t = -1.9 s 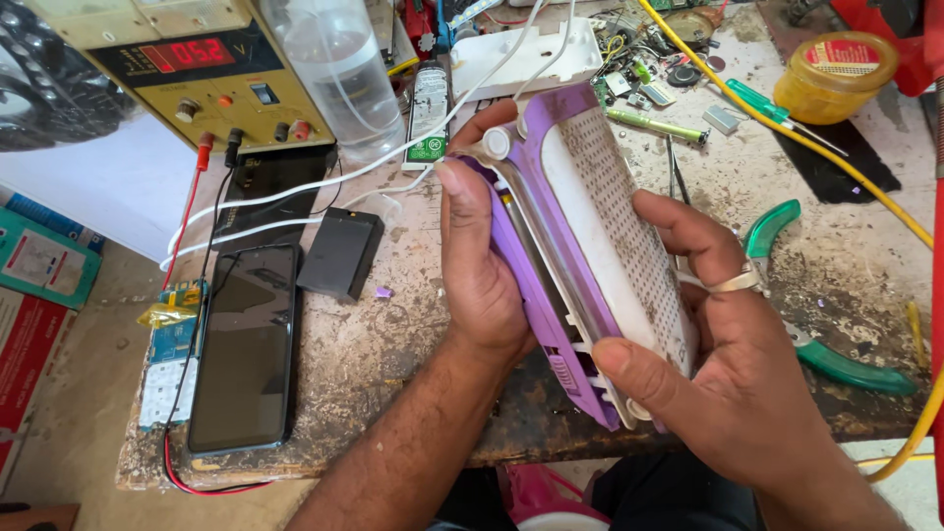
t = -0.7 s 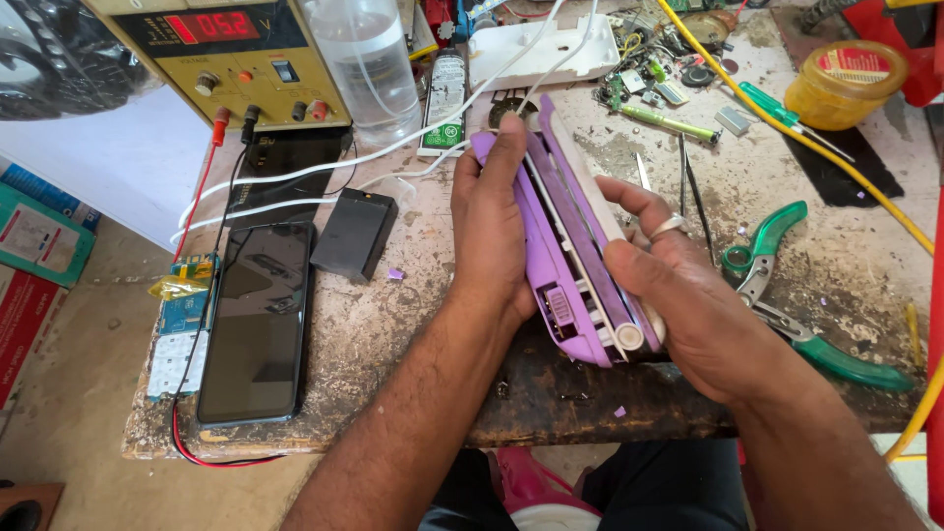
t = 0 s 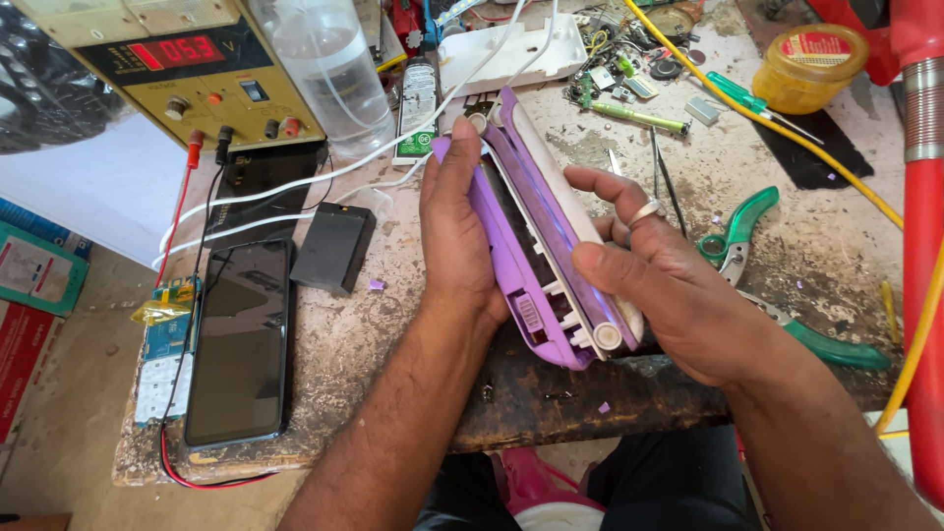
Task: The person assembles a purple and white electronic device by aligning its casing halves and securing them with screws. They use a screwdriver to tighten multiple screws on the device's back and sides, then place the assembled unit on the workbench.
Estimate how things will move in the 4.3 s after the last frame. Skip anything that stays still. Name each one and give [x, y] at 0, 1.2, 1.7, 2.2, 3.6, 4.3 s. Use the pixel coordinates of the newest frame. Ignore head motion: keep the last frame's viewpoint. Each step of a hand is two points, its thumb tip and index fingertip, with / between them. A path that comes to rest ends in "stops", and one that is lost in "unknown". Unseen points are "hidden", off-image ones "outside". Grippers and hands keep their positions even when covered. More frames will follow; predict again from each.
purple and white electronic device: [538, 233] [545, 234] [518, 241] [521, 240] [641, 273] [730, 201]
left hand: [454, 125]/[490, 138] [442, 131]/[468, 112] [453, 142]/[466, 118] [451, 131]/[470, 128] [612, 481]/[579, 116] [672, 338]/[658, 130]
right hand: [587, 251]/[567, 180] [618, 259]/[599, 178] [550, 291]/[566, 181] [544, 290]/[558, 178] [580, 326]/[629, 203] [707, 267]/[863, 228]

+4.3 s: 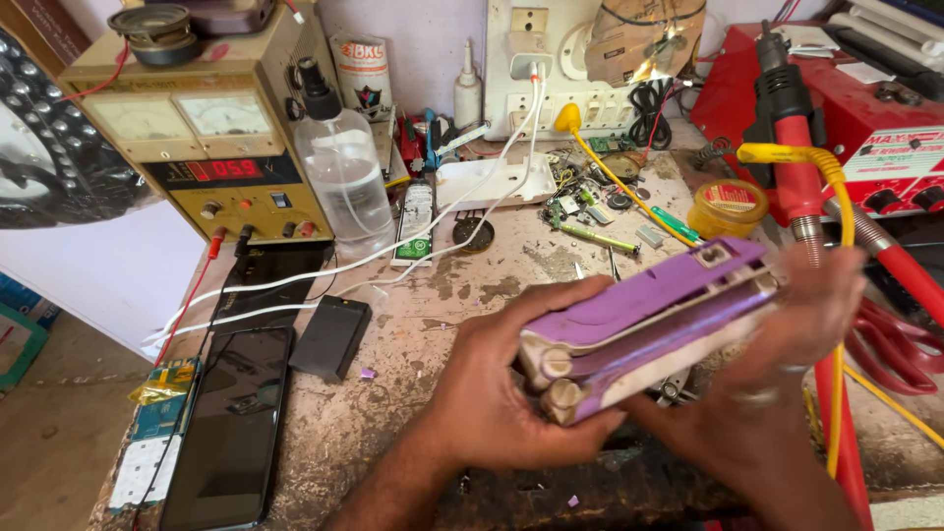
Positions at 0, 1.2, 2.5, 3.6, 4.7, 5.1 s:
purple and white electronic device: [649, 327] [604, 382] [545, 388] [553, 393] [542, 407] [561, 440]
dark metal tweezers: [612, 263] hidden hidden [606, 272] [696, 405] [757, 437]
left hand: [614, 428]/[598, 277] [532, 480]/[530, 344] [533, 508]/[510, 341] [536, 465]/[508, 343] [513, 476]/[494, 345] [515, 480]/[503, 370]
right hand: [644, 372]/[719, 356] [625, 419]/[676, 289] [560, 471]/[590, 360] [624, 319]/[632, 310] [728, 413]/[717, 363] [852, 442]/[793, 439]

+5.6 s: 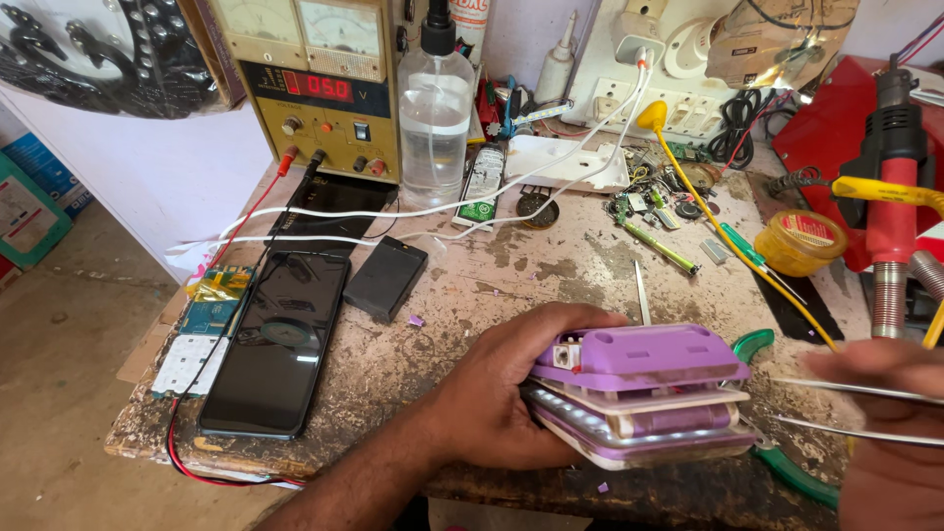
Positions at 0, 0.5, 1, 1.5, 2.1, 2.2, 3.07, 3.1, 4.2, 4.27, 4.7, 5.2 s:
purple and white electronic device: [642, 392] [641, 372] [643, 388] [645, 395] [682, 398] [682, 395] [610, 388] [580, 371] [572, 330] [583, 337] [614, 373] [642, 377]
dark metal tweezers: [870, 413] [789, 385] [794, 395] [784, 411] [843, 400] [843, 397] [842, 438] [797, 434] [820, 367] [798, 395] [781, 401] [772, 407]
left hand: [598, 448]/[603, 325] [598, 434]/[601, 315] [597, 449]/[608, 319] [595, 446]/[603, 322] [626, 448]/[625, 322] [624, 440]/[626, 322] [600, 458]/[628, 344] [598, 457]/[627, 352] [589, 425]/[611, 318] [599, 414]/[609, 305] [622, 409]/[621, 311] [617, 427]/[633, 315]
right hand: [863, 418]/[887, 382] [676, 469]/[680, 292] [678, 483]/[684, 312] [619, 474]/[686, 324] [686, 465]/[742, 321] [685, 464]/[744, 321] [714, 428]/[735, 366] [695, 438]/[717, 368] [819, 383]/[800, 352] [774, 387]/[788, 357] [736, 411]/[768, 385] [760, 403]/[763, 382]

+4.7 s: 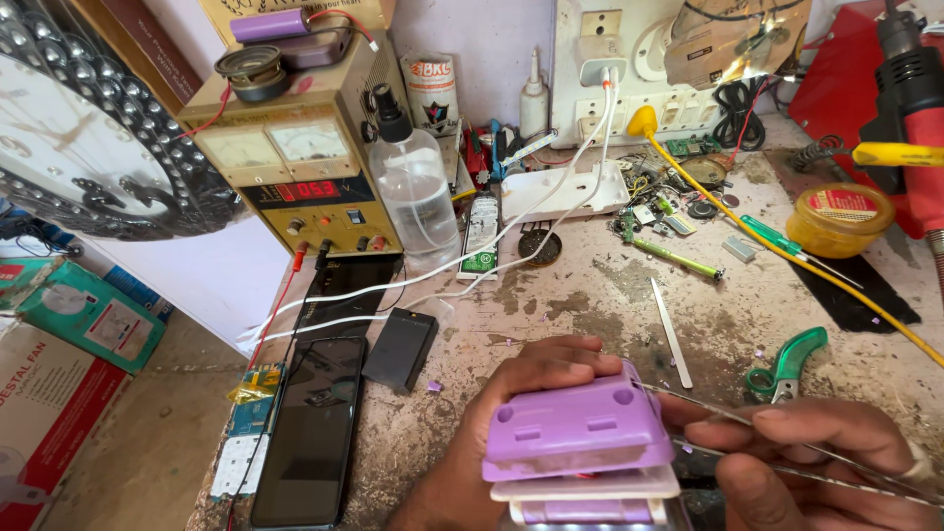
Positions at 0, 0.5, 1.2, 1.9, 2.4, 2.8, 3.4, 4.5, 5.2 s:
purple and white electronic device: [583, 450] [607, 453] [527, 408] [484, 380] [534, 384] [583, 307] [610, 312] [665, 307] [653, 310]
dark metal tweezers: [789, 447] [783, 453] [700, 468] [605, 465] [692, 502] [791, 405] [747, 361] [825, 410] [798, 409]
left hand: [596, 489]/[581, 381] [589, 512]/[588, 387] [522, 500]/[575, 347] [443, 387]/[514, 332] [447, 342]/[559, 308] [532, 252]/[587, 245] [628, 319]/[579, 262] [725, 391]/[615, 261] [700, 412]/[597, 266]
right hand: [742, 462]/[771, 429] [769, 450]/[768, 424] [581, 510]/[661, 451] [498, 526]/[579, 476] outside/[652, 476] [714, 380]/[681, 325] [668, 357]/[686, 298] [731, 342]/[736, 277] [710, 347]/[727, 290]

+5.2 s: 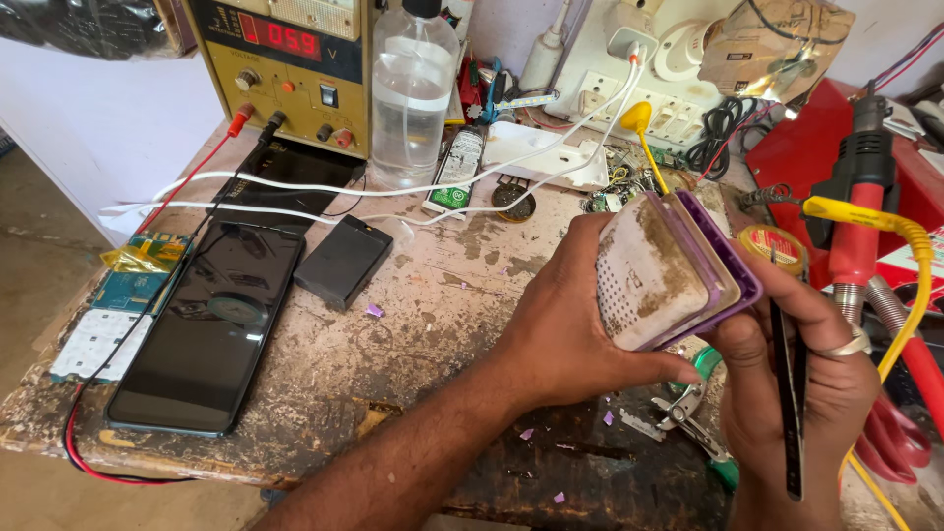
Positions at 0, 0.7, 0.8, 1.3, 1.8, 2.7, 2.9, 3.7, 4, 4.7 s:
purple and white electronic device: [671, 273] [688, 298] [693, 318] [762, 397] [760, 367] [747, 346] [753, 334] [625, 234] [639, 218] [607, 224]
dark metal tweezers: [789, 391] [880, 418] [899, 406] outside [922, 424] [924, 414] outside [866, 397] [888, 378] [743, 358]
left hand: [690, 380]/[625, 216] [689, 366]/[623, 231] [692, 360]/[625, 232] [715, 419]/[744, 270] [732, 445]/[723, 292] [731, 425]/[708, 285] [750, 413]/[745, 265] [573, 208]/[590, 167] [679, 269]/[603, 160] [652, 248]/[587, 186]
right hand: [723, 319]/[748, 270] [667, 407]/[763, 269] [651, 398]/[765, 275] [752, 484]/[856, 377] [785, 449]/[839, 339] [786, 429]/[820, 320] [772, 426]/[811, 291] [659, 373]/[702, 287] [713, 329]/[691, 277] [681, 321]/[647, 291]

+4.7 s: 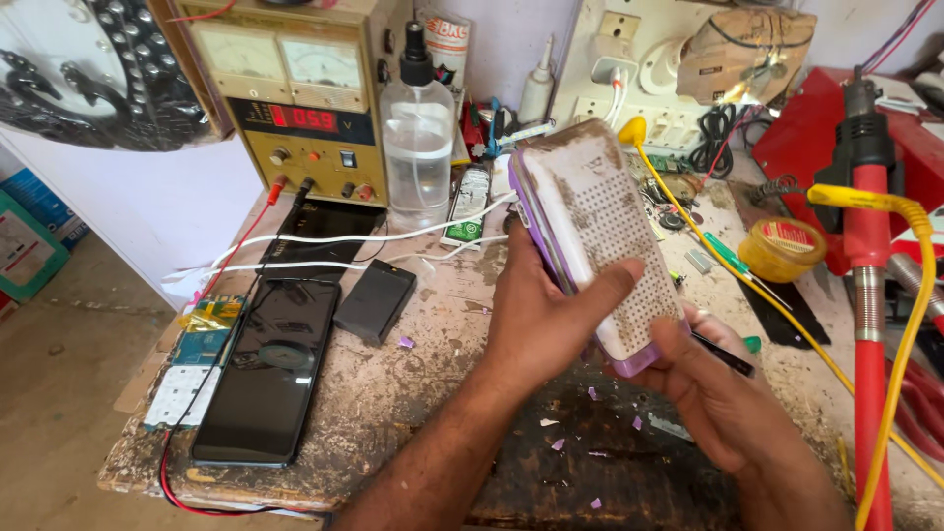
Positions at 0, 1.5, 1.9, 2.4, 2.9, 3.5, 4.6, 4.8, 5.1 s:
purple and white electronic device: [597, 243] [649, 295] [672, 305] [545, 201] [546, 224] [519, 239] [527, 239] [579, 312] [558, 331]
dark metal tweezers: [715, 351] [759, 343] stops
left hand: [629, 263]/[572, 213] [599, 328]/[588, 263] [621, 345]/[609, 262] [577, 258]/[531, 223] [556, 270]/[520, 225] [515, 265]/[499, 236] [500, 264]/[515, 248] [555, 315]/[550, 272] [530, 311]/[543, 297]
right hand: [680, 322]/[649, 297] [770, 282]/[768, 232] [743, 295]/[754, 228] [658, 327]/[690, 266] [624, 471]/[656, 390] [617, 422]/[646, 347] [602, 373]/[599, 351] [699, 350]/[698, 329] [642, 336]/[645, 316]

